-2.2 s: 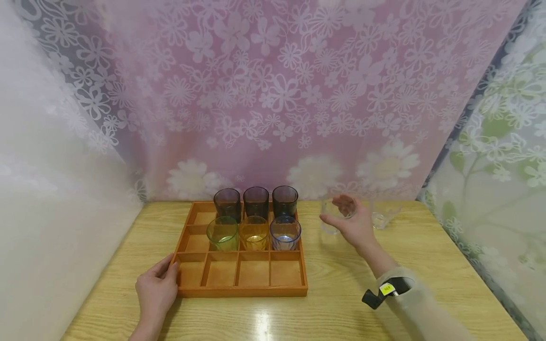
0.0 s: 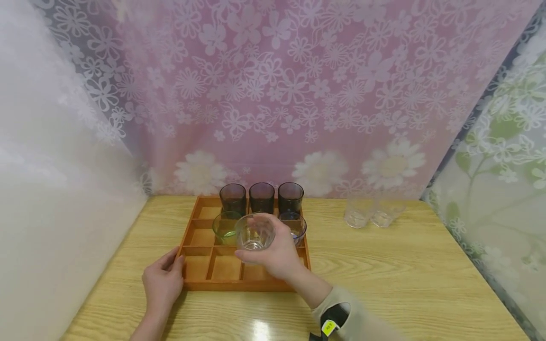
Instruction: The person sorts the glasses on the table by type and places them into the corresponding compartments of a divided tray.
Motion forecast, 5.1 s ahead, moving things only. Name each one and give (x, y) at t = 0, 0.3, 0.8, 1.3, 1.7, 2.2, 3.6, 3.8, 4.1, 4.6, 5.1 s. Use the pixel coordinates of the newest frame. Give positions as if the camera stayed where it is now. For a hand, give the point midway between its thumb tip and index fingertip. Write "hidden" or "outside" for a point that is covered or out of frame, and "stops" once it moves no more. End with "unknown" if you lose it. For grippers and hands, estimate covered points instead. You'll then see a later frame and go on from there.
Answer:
clear faceted glass: (255, 236) (236, 241) (225, 248) (224, 252) (223, 256) stops
right hand: (250, 234) (231, 240) (221, 246) (220, 252) (220, 254) (222, 257) (267, 250) (284, 248) (304, 247) (337, 242) (361, 232)

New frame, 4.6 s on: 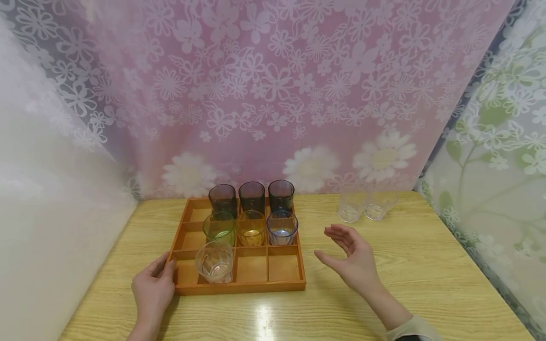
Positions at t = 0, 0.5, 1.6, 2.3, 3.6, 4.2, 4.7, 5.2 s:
pale pink faceted glass: (352, 207) (352, 207) (352, 207) (344, 205) (342, 207) (328, 219) (298, 231) (269, 245)
right hand: (329, 240) (353, 228) (355, 207) (347, 191) (342, 195) (325, 209) (295, 226) (264, 242)

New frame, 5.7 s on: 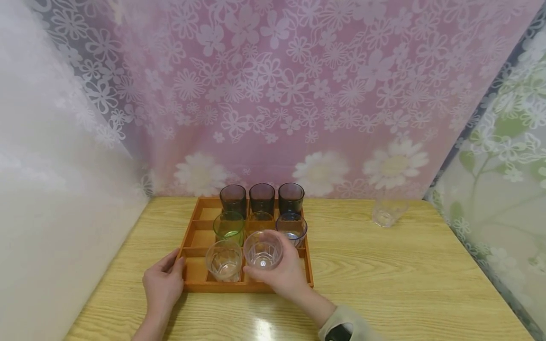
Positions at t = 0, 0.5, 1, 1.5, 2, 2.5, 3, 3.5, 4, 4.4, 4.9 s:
pale pink faceted glass: (263, 252) (260, 255) (259, 261) stops
right hand: (259, 251) (255, 254) (257, 258) (261, 258) (273, 257) (308, 250) (352, 236) (394, 223) (405, 208) (399, 200) (392, 199)

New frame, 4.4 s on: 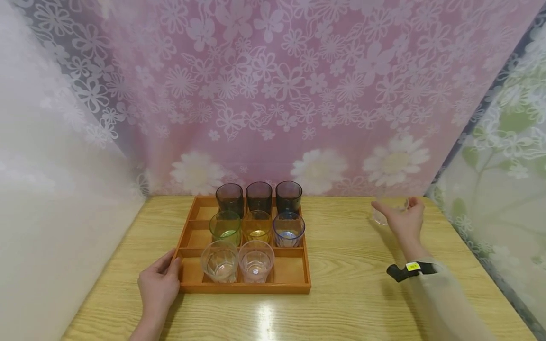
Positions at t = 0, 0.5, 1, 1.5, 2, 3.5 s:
clear faceted glass: (388, 209) (386, 209) (389, 208) (385, 208) (367, 215) (295, 257)
right hand: (399, 197) (392, 196) (392, 195) (383, 196) (363, 204) (292, 254)

